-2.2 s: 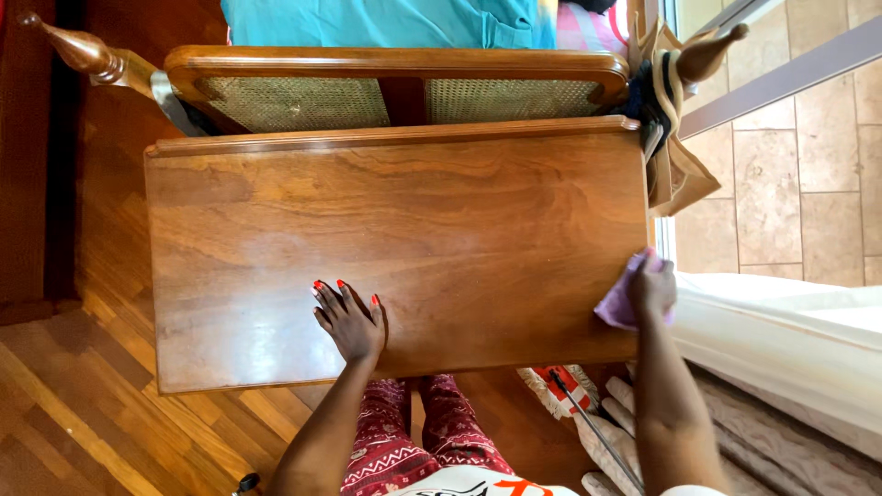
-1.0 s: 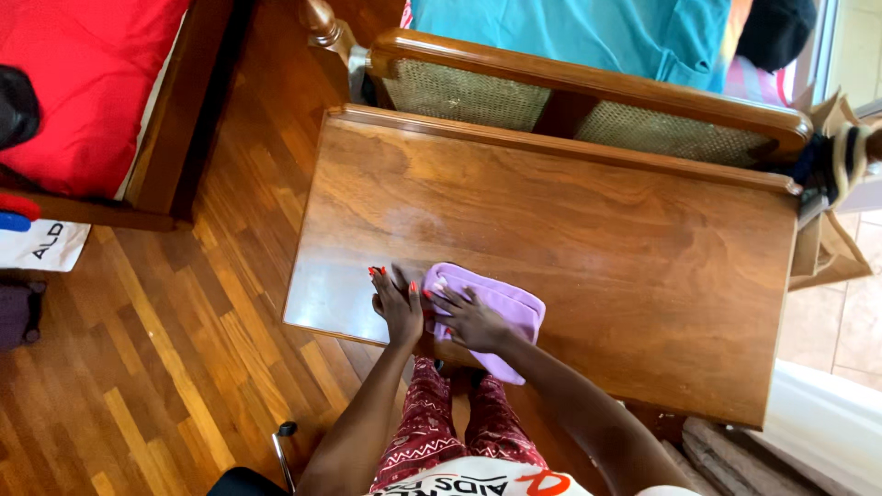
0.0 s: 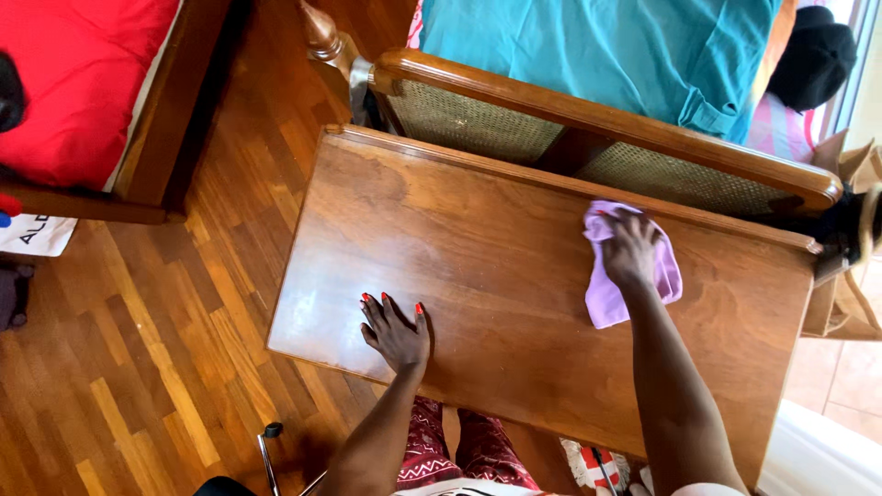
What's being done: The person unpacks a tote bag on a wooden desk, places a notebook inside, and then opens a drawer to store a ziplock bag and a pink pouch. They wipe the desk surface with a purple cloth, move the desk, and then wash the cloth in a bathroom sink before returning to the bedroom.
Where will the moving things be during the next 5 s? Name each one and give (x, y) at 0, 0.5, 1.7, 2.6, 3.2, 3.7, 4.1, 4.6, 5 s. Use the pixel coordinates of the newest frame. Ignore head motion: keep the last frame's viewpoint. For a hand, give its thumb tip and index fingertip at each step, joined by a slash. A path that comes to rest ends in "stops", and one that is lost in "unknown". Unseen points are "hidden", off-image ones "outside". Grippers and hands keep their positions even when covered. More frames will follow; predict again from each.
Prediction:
purple cloth: (631, 265) (482, 320) (648, 282) (734, 441) (495, 370) (291, 338) (345, 379) (459, 353) (420, 278)
left hand: (419, 306)/(381, 295) (417, 310)/(384, 293) (425, 311)/(387, 298) (412, 319)/(380, 302) (339, 414)/(319, 386) (231, 451)/(218, 432) (280, 424)/(264, 404) (378, 394)/(330, 348) (403, 386)/(342, 334)
right hand: (604, 237)/(607, 212) (459, 312)/(461, 285) (629, 257)/(629, 235) (745, 409)/(778, 399) (466, 342)/(494, 321) (251, 365)/(241, 338) (326, 410)/(298, 392) (421, 344)/(424, 312) (393, 284)/(372, 261)

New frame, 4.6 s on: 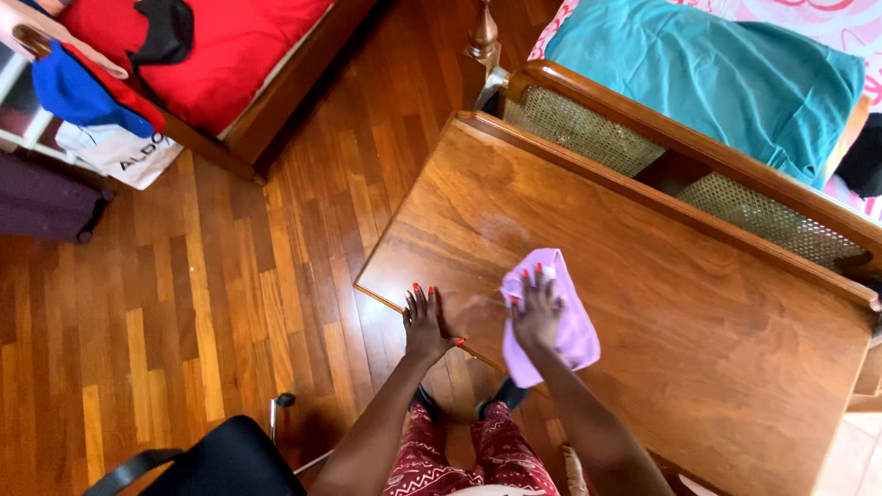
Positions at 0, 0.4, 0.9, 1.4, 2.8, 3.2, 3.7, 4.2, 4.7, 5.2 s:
purple cloth: (549, 317) (522, 247) (789, 350) (704, 253) (851, 378) (810, 492) (604, 422) (415, 326) (452, 399) (642, 471)
left hand: (460, 341)/(429, 288) (482, 342)/(435, 283) (482, 344)/(435, 284) (485, 342)/(436, 284) (482, 345)/(436, 285) (476, 341)/(434, 285) (409, 332)/(382, 319) (296, 391)/(309, 394) (352, 367)/(363, 366) (447, 319)/(454, 327)
right hand: (513, 302)/(523, 274) (496, 247)/(485, 222) (832, 319)/(852, 318) (671, 246)/(691, 227) (857, 351)/outside (844, 488)/outside (610, 410)/(634, 433) (414, 311)/(441, 315) (467, 401)/(472, 384) (708, 470)/(699, 464)

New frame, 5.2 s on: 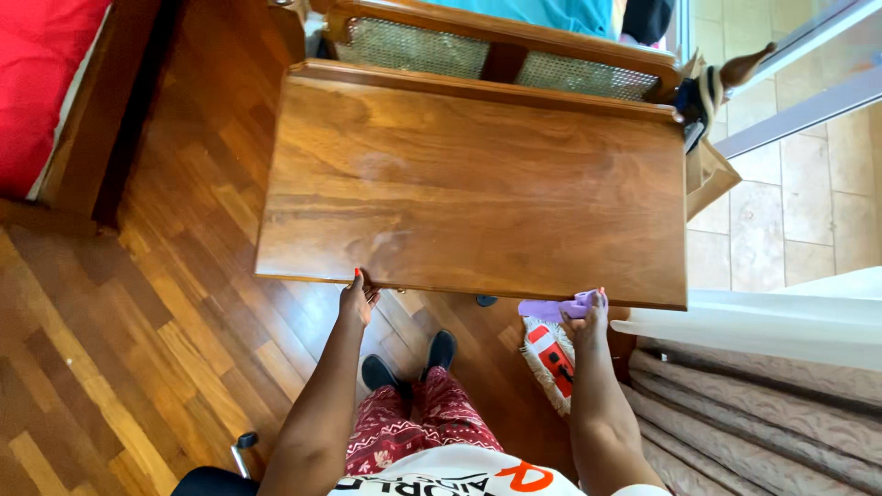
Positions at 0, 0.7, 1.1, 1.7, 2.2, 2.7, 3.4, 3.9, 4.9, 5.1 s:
purple cloth: (562, 307) (616, 304) (687, 293) (677, 299) (652, 366) (601, 447) outside (563, 485) outside outside
wooden desk: (475, 186) (475, 186) (475, 186) (478, 195) (454, 245) (392, 339) (316, 400) (336, 424) stops
left hand: (358, 261)/(369, 269) (331, 257)/(314, 276) (309, 253)/(245, 255) (267, 241)/(253, 261) (228, 300)/(222, 314) (149, 381)/(129, 394) (112, 422)/(48, 443) (454, 470)/(442, 436) outside outside
right hand: (604, 280)/(597, 280) (647, 270)/(647, 277) (682, 279)/(722, 283) (672, 268)/(681, 277) (649, 332)/(660, 341) (599, 421)/(608, 428) (529, 481)/(545, 480) (576, 478)/(582, 468) outside outside

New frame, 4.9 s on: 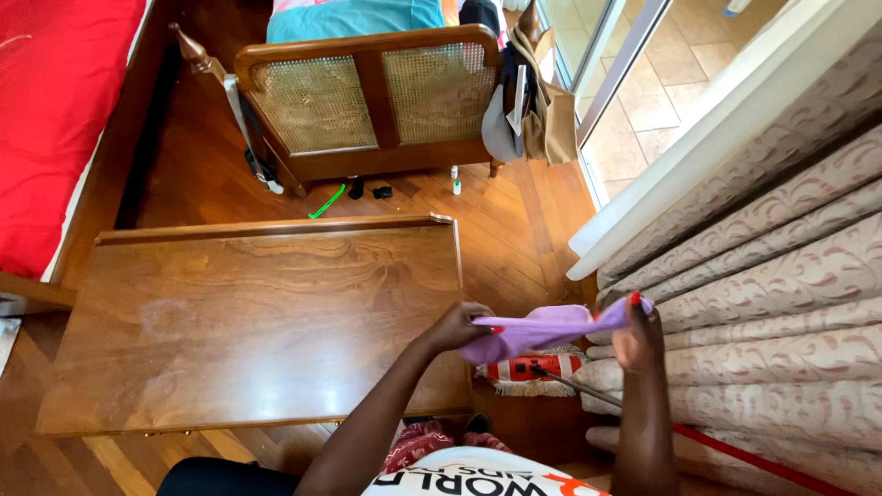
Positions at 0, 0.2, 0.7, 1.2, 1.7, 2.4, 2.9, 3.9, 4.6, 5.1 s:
purple cloth: (549, 328) (547, 312) (522, 305) (393, 292) (374, 343) (312, 375) (421, 395) outside outside outside
left hand: (497, 332)/(496, 323) (477, 307)/(480, 299) (422, 265)/(425, 261) (289, 286)/(292, 280) (302, 331)/(286, 313) (286, 453)/(282, 438) outside/(336, 493) outside outside outside
right hand: (630, 299)/(612, 309) (615, 297)/(614, 301) (604, 293)/(605, 289) (501, 287)/(492, 293) (422, 320)/(425, 296) (313, 413)/(289, 394) (440, 426)/(410, 428) outside outside outside

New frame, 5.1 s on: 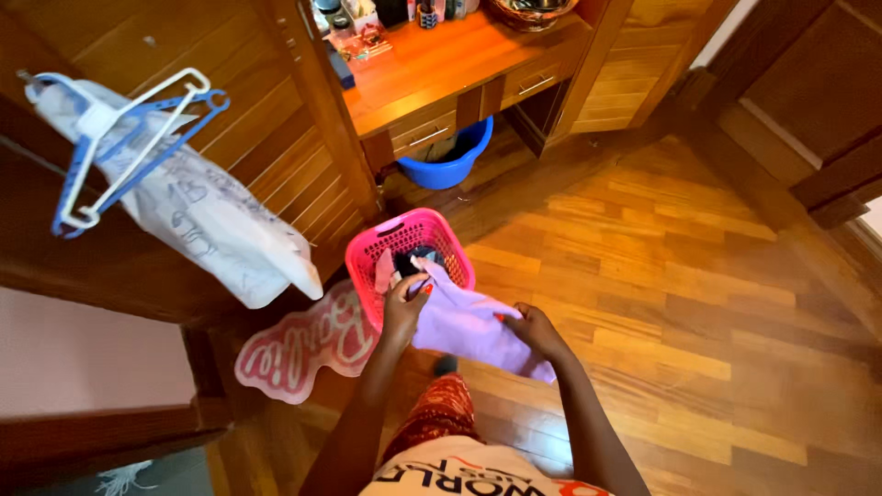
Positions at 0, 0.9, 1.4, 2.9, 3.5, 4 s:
purple cloth: (471, 324) (446, 190) (401, 294) outside outside outside
left hand: (429, 291)/(428, 279) (428, 195)/(427, 183) (331, 342)/(321, 335) outside outside outside
right hand: (499, 318)/(506, 323) (462, 179)/(448, 185) (400, 264)/(392, 275) outside outside outside

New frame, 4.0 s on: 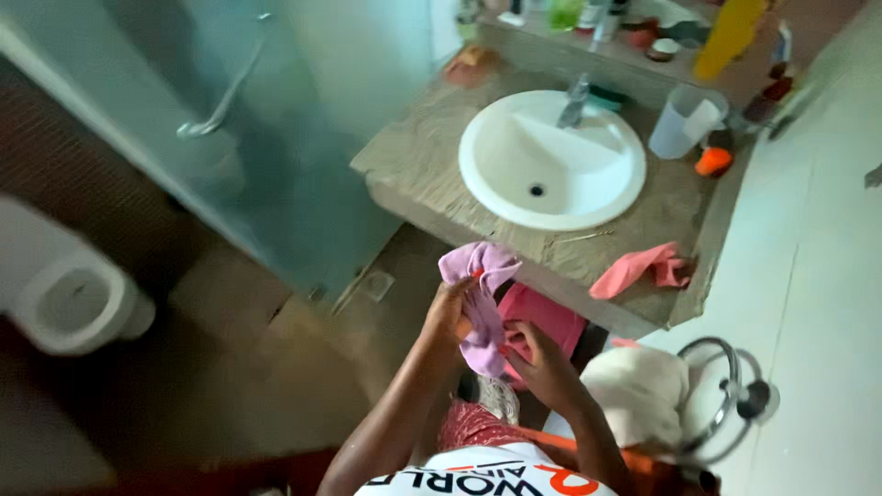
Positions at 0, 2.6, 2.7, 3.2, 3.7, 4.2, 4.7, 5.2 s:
purple cloth: (480, 300) hidden hidden (535, 150) (544, 156) (544, 176) (534, 185) (533, 204)
right hand: (502, 352)/(509, 330) outside outside (583, 71)/(601, 82) (587, 97)/(598, 95) (561, 164)/(566, 172) (551, 167)/(553, 167) (545, 177)/(552, 190)

